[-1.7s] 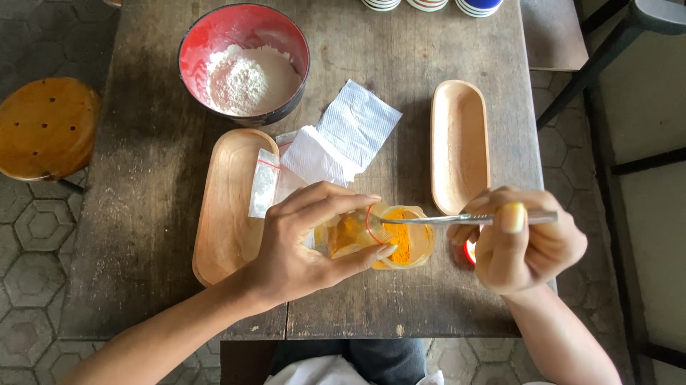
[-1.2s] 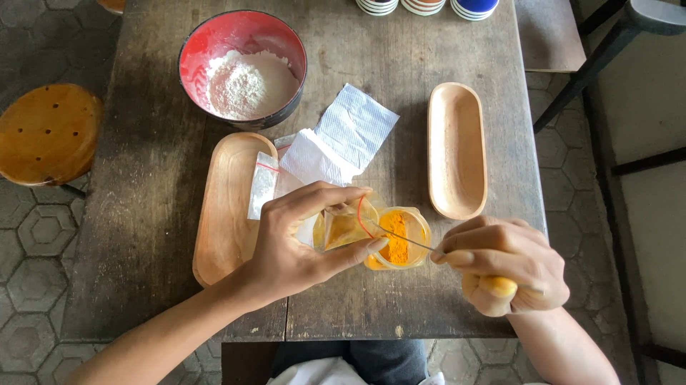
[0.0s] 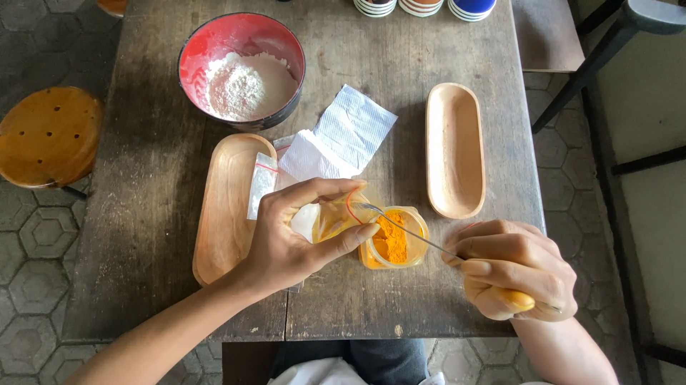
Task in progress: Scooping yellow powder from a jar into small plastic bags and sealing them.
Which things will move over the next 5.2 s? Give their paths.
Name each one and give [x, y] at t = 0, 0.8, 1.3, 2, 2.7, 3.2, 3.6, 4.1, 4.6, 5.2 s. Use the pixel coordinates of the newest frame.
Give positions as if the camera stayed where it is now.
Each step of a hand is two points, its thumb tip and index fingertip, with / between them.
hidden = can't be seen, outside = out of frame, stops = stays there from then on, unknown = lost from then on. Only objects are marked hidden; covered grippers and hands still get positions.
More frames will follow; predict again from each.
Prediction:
long metal spoon: [445, 251] [455, 240] [463, 233] [490, 190] [514, 201] [445, 219] [440, 217] [417, 223] [424, 212] [458, 189]
small zip bag with yellow powder: [340, 218] [340, 216] [340, 217] [344, 222] [359, 241] stops
left hand: [371, 231]/[362, 190] [369, 230]/[362, 185] [369, 231]/[362, 185] [373, 243]/[364, 195] [380, 270]/[375, 219] [381, 272]/[375, 220] stops
right hand: [522, 299]/[470, 267] [541, 281]/[489, 252] [553, 264]/[532, 256] [607, 179]/[552, 185] [625, 177]/[566, 197] [494, 204]/[473, 220] [480, 197]/[472, 230] [432, 200]/[436, 232] [453, 178]/[429, 193] [511, 134]/[479, 169]

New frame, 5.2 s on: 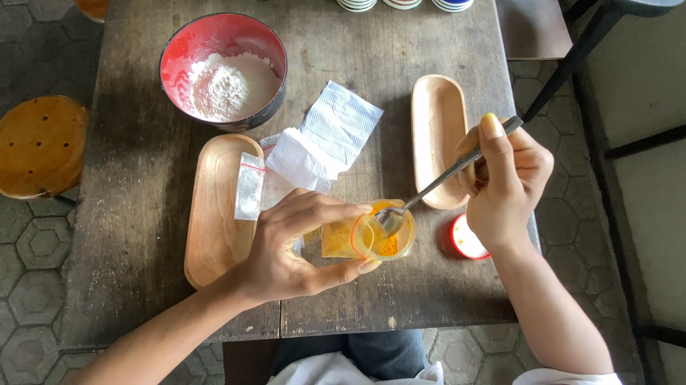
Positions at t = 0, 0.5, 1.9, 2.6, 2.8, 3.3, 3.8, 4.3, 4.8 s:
long metal spoon: [442, 178] [456, 174] [454, 182] [441, 220] [436, 241] [427, 261] [431, 266] [459, 237] [487, 205]
small zip bag with yellow powder: [347, 237] [341, 233] [338, 234] [335, 230] [332, 228] [332, 226] [333, 225] [335, 225] [340, 228]
left hand: [371, 264]/[364, 215] [365, 259]/[355, 207] [369, 254]/[359, 207] [362, 246]/[357, 201] [361, 244]/[356, 199] [367, 242]/[355, 199] [366, 240]/[355, 198] [366, 239]/[356, 198] [368, 250]/[357, 202]
right hand: [490, 121]/[461, 157] [521, 112]/[487, 149] [525, 127]/[489, 158] [515, 215]/[485, 221] [512, 263]/[476, 254] [498, 312]/[450, 273] [506, 324]/[462, 283] [562, 274]/[509, 252] [615, 205]/[585, 195]

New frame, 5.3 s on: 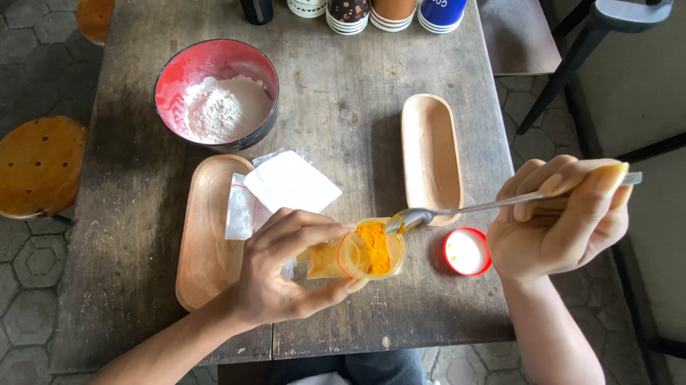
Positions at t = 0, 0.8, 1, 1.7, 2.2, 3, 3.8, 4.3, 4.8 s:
long metal spoon: [493, 204] [398, 237] [397, 236] [395, 231] [422, 216] [439, 208] [459, 205] [459, 206] [437, 210]
small zip bag with yellow powder: [332, 258] [338, 273] [339, 274] [339, 275] [335, 271] [328, 261] [325, 252] stops
left hand: [358, 285]/[345, 231] [369, 297]/[363, 247] [369, 298]/[363, 249] [370, 300]/[362, 249] [365, 297]/[357, 246] [358, 288]/[347, 233] [355, 274]/[345, 225] stops
right hand: [614, 185]/[555, 193] [418, 226]/[405, 233] [415, 220]/[412, 233] [409, 205]/[392, 222] [463, 168]/[442, 200] [503, 150]/[476, 186] [531, 150]/[501, 181] [530, 156]/[499, 183] [504, 166]/[479, 193]

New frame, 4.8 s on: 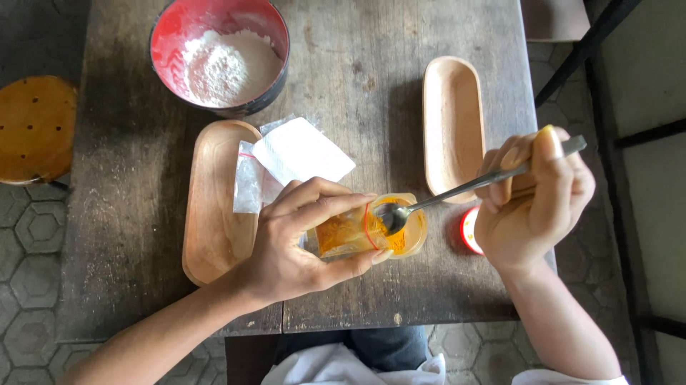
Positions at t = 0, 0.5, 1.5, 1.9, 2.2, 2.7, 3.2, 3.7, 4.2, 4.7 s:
long metal spoon: [467, 186] [451, 208] [443, 239] [436, 219] [436, 207] [446, 191] [461, 194] [467, 190] [483, 174] [511, 163]
small zip bag with yellow powder: [345, 232] [343, 225] [335, 224] [329, 221] [325, 218] [330, 205] [339, 208] [343, 212] [343, 216] [351, 217]
left hand: [381, 250]/[371, 201] [376, 247]/[367, 195] [373, 239]/[361, 189] [369, 234]/[358, 187] [365, 229]/[356, 184] [362, 221]/[350, 175] [369, 227]/[356, 175] [369, 231]/[358, 181] [372, 239]/[363, 188] [374, 245]/[366, 192]
right hand: [551, 139]/[517, 168] [518, 186]/[486, 197] [517, 269]/[455, 246] [501, 224]/[467, 224] [514, 215]/[471, 213] [537, 189]/[485, 197] [562, 194]/[510, 193] [576, 183]/[518, 185] [597, 157]/[537, 168] [646, 136]/[563, 176]

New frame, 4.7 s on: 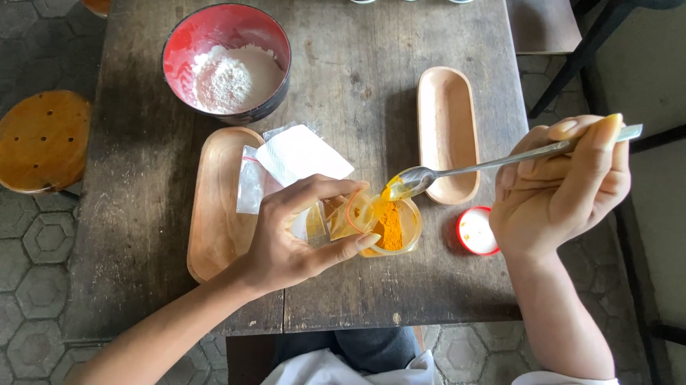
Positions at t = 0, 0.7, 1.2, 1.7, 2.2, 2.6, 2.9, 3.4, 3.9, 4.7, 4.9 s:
long metal spoon: [496, 163] [476, 200] [425, 258] [439, 248] [450, 236] [467, 215] [473, 209] [535, 203] [478, 208] [441, 210] [461, 195]
small zip bag with yellow powder: [347, 216] [347, 225] [335, 215] [336, 213] [336, 213] [339, 215] [340, 216] [345, 220] [352, 231] stops
left hand: [369, 242]/[361, 192] [374, 245]/[370, 197] [363, 227]/[362, 185] [366, 228]/[364, 189] [364, 230]/[365, 188] [367, 234]/[364, 187] [368, 231]/[364, 184] [369, 242]/[365, 193] [372, 254]/[372, 207] stops
right hand: [615, 134]/[544, 175] [566, 187]/[531, 189] [466, 303]/[461, 294] [512, 295]/[476, 260] [531, 274]/[491, 233] [554, 236]/[513, 216] [563, 219]/[516, 193] [673, 203]/[626, 205] [529, 198]/[507, 204] [472, 187]/[475, 224] [512, 169]/[480, 195]

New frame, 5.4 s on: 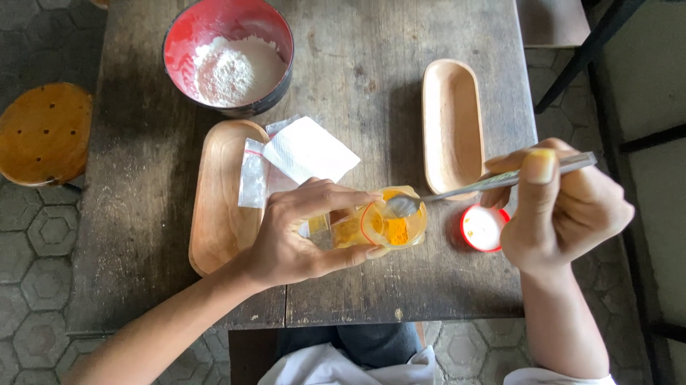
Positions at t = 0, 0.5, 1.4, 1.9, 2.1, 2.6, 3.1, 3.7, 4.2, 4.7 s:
long metal spoon: [480, 185] [446, 193] [436, 196] [418, 199] [415, 201] [415, 204] [428, 195] [431, 191] [452, 182] [478, 171]
small zip bag with yellow powder: [357, 226] [323, 179] [358, 224] [355, 211] [328, 186] [320, 170] [323, 176] [343, 191] [350, 215] [349, 220]
left hand: [378, 253]/[374, 200] [317, 178]/[339, 144] [375, 254]/[377, 200] [361, 229]/[373, 201] [305, 169]/[357, 173] [299, 171]/[352, 150] [296, 168]/[353, 155] [339, 210]/[361, 170] [355, 234]/[370, 184] [364, 243]/[363, 189]
right hand: [545, 153]/[500, 179] [483, 168]/[487, 215] [460, 174]/[441, 180] [430, 176]/[417, 182] [427, 179]/[425, 195] [426, 180]/[432, 206] [445, 163]/[424, 173] [462, 147]/[439, 165] [497, 126]/[489, 177] [535, 111]/[498, 146]

